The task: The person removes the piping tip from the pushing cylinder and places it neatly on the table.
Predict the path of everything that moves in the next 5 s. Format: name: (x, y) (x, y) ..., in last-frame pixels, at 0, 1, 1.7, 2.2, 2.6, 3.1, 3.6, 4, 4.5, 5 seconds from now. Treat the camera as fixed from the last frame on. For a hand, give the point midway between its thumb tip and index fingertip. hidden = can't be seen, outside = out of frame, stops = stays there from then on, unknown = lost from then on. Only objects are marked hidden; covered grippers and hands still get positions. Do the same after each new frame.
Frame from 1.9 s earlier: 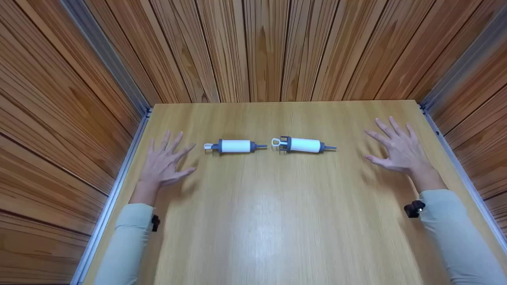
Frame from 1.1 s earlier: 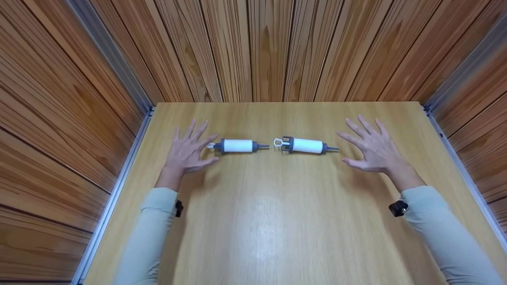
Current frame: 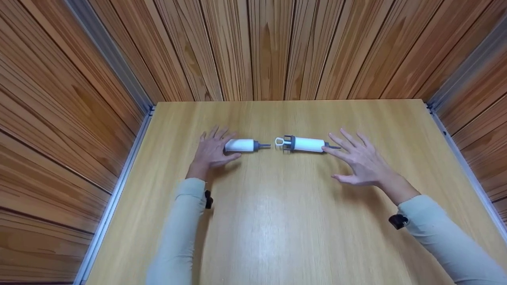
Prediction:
white icing syringe cylinder: (239, 145) (239, 146) (239, 152) (239, 152) (240, 153) (244, 155) (248, 157) (253, 158) (262, 160) (269, 159)
gray screw collar ring: (257, 146) (256, 147) (257, 153) (257, 152) (257, 152) (263, 154) (268, 156) (274, 158) (283, 160) (291, 159)
narrow gray piping tip: (265, 146) (265, 147) (265, 153) (266, 152) (267, 151) (272, 155) (278, 157) (284, 157) (295, 160) (303, 160)
left hand: (243, 145) (245, 151) (240, 153) (240, 153) (240, 154) (244, 155) (248, 158) (253, 160) (262, 161) (270, 161)
right hand: (330, 163) (331, 162) (339, 154) (340, 153) (336, 152) (331, 153) (325, 156) (320, 159) (313, 160) (309, 160)

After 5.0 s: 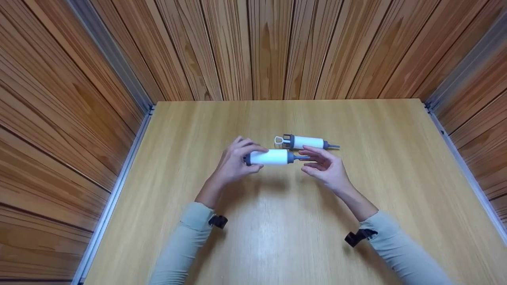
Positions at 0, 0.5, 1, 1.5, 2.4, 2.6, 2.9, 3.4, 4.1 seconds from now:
white icing syringe cylinder: (269, 157) (277, 158) (281, 160) (281, 162) (280, 166) stops
gray screw collar ring: (291, 157) (299, 159) (303, 162) (305, 162) stops
narrow gray piping tip: (303, 158) (311, 160) (316, 163) stops
left hand: (269, 158) (276, 160) (280, 162) (281, 165) stops

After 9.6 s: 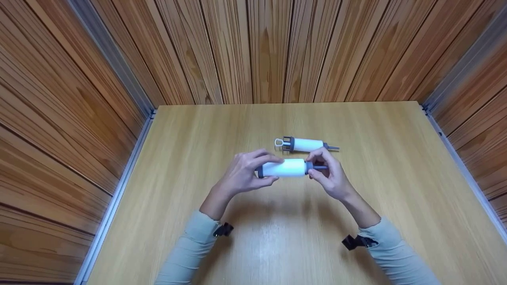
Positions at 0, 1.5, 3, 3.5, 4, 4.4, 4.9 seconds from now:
white icing syringe cylinder: (284, 168) (283, 168) (284, 167) (284, 167) (282, 162) (281, 157) (276, 153)
left hand: (284, 170) (284, 170) (284, 170) (285, 169) (283, 165) (281, 159) (275, 157)
right hand: (312, 166) (312, 166) (315, 167) (317, 166) (321, 166) stops

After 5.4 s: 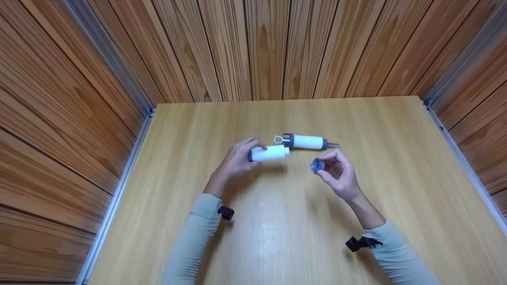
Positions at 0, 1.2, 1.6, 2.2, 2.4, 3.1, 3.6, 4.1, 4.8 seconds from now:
white icing syringe cylinder: (268, 153) (257, 159) (258, 159) (257, 159) (258, 160) stops
gray screw collar ring: (318, 165) (316, 166) (316, 167) (316, 166) (317, 166) (314, 158) (309, 158) (304, 159) (299, 160)
narrow gray piping tip: hidden hidden hidden hidden hidden (323, 162) (319, 161) (314, 163) (309, 164)
left hand: (267, 156) (258, 162) (258, 162) (257, 161) (257, 162) (258, 158) (261, 153) (272, 154) (285, 158)
right hand: (323, 166) (323, 167) (323, 167) (322, 167) (323, 166) (317, 159) (312, 159) (308, 160) (302, 160)

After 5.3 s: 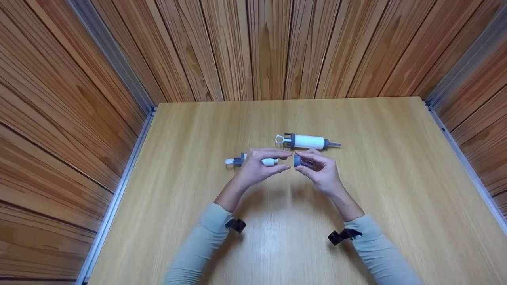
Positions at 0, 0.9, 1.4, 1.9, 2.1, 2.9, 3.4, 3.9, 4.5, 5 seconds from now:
narrow gray piping tip: (307, 164) (305, 164) (303, 163) (301, 163) (300, 162) (300, 162) (301, 161) (300, 161) (290, 161) (289, 161)

